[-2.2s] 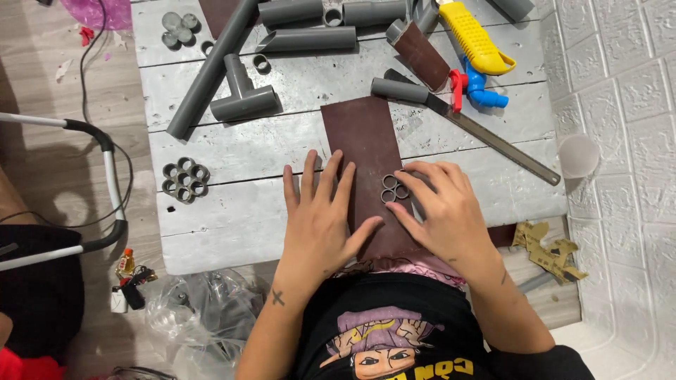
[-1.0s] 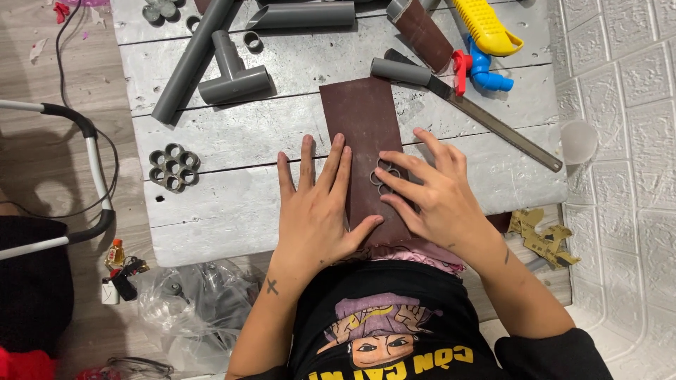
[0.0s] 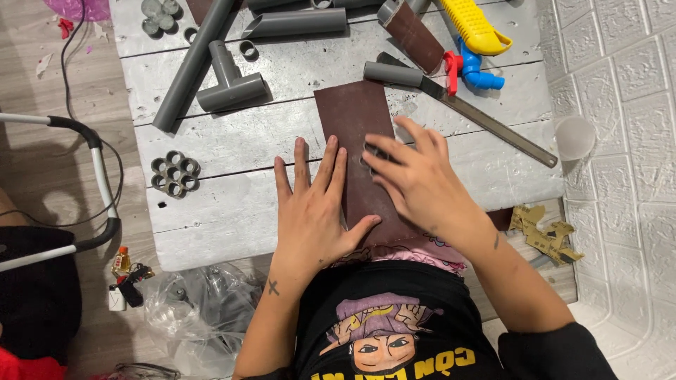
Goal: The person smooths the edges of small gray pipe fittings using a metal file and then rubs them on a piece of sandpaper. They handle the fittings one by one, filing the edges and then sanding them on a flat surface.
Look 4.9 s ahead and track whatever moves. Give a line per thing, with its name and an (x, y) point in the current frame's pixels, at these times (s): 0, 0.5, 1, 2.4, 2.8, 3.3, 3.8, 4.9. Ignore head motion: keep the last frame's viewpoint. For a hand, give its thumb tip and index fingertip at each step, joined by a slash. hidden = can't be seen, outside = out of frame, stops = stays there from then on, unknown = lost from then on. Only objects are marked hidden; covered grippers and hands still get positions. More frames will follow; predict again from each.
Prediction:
cluster of four small gray pipe rings: (375, 157) (383, 189) (382, 188) (364, 150) (378, 184) (385, 196) (359, 127) (375, 140)
right hand: (379, 177)/(365, 155) (402, 211)/(396, 184) (396, 225)/(377, 190) (375, 180)/(360, 149) (390, 210)/(374, 180) (399, 224)/(382, 191) (370, 157)/(358, 127) (388, 177)/(372, 143)

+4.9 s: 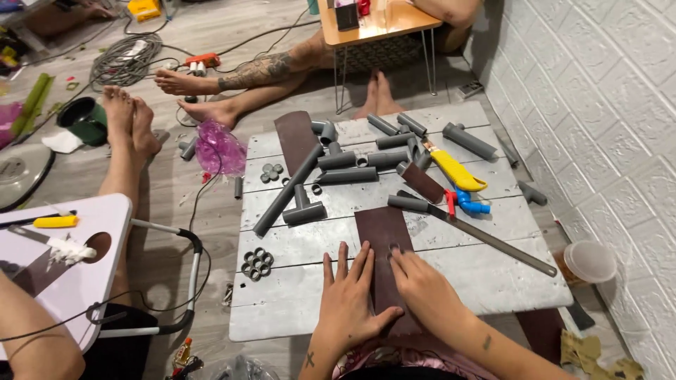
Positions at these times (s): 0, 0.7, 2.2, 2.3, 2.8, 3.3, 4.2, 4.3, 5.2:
cluster of four small gray pipe rings: (396, 255) (387, 230) (394, 284) (397, 283) (399, 281) (391, 250) (406, 284) (404, 272) (402, 278)
right hand: (406, 284)/(393, 255) (395, 257)/(386, 234) (406, 309)/(397, 284) (416, 303)/(407, 282) (404, 295)/(397, 282) (398, 261)/(388, 257) (409, 295)/(398, 289) (406, 281)/(395, 275) (405, 290)/(398, 282)

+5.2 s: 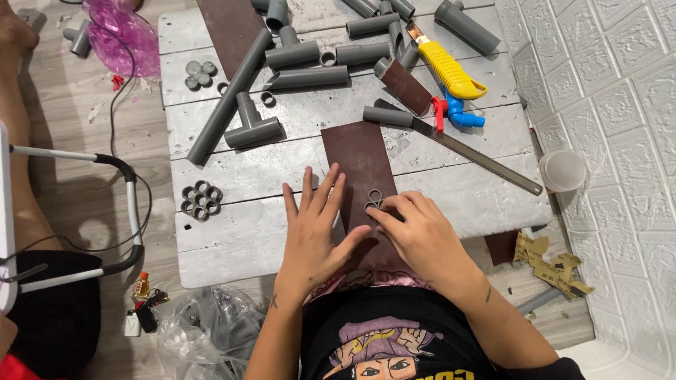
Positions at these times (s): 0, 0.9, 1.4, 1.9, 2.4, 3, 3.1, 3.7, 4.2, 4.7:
cluster of four small gray pipe rings: (377, 205) (376, 210) (379, 216) (379, 216) (378, 213) (377, 210) (377, 210) (374, 205) (345, 158) (357, 103)
left hand: (374, 231)/(344, 177) (361, 234)/(370, 195) (244, 193)/(274, 136) (251, 195)/(274, 132) (327, 246)/(310, 232) (372, 238)/(339, 180) (377, 244)/(340, 181) (378, 242)/(340, 180) (317, 152)/(310, 155) (347, 121)/(356, 101)
right hand: (381, 219)/(373, 211) (377, 190)/(372, 188) (296, 274)/(291, 197) (290, 233)/(285, 201) (370, 146)/(337, 97) (383, 230)/(374, 202) (381, 231)/(372, 203) (375, 219)/(366, 196) (350, 173)/(344, 155) (356, 106)/(355, 85)

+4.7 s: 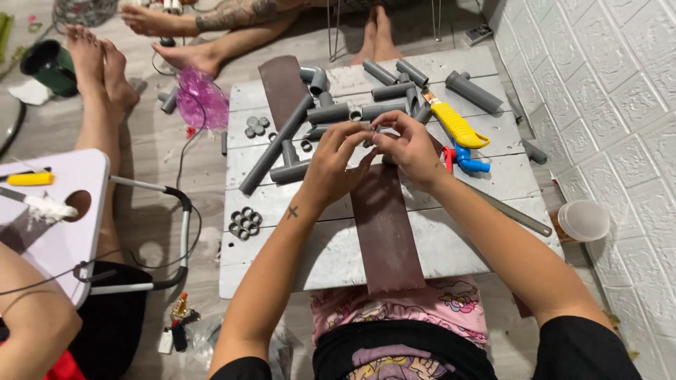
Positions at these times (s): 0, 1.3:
cluster of four small gray pipe rings: (375, 135) (364, 146)
left hand: (367, 150)/(374, 132) (361, 137)/(355, 135)
right hand: (375, 140)/(375, 125) (361, 166)/(350, 146)

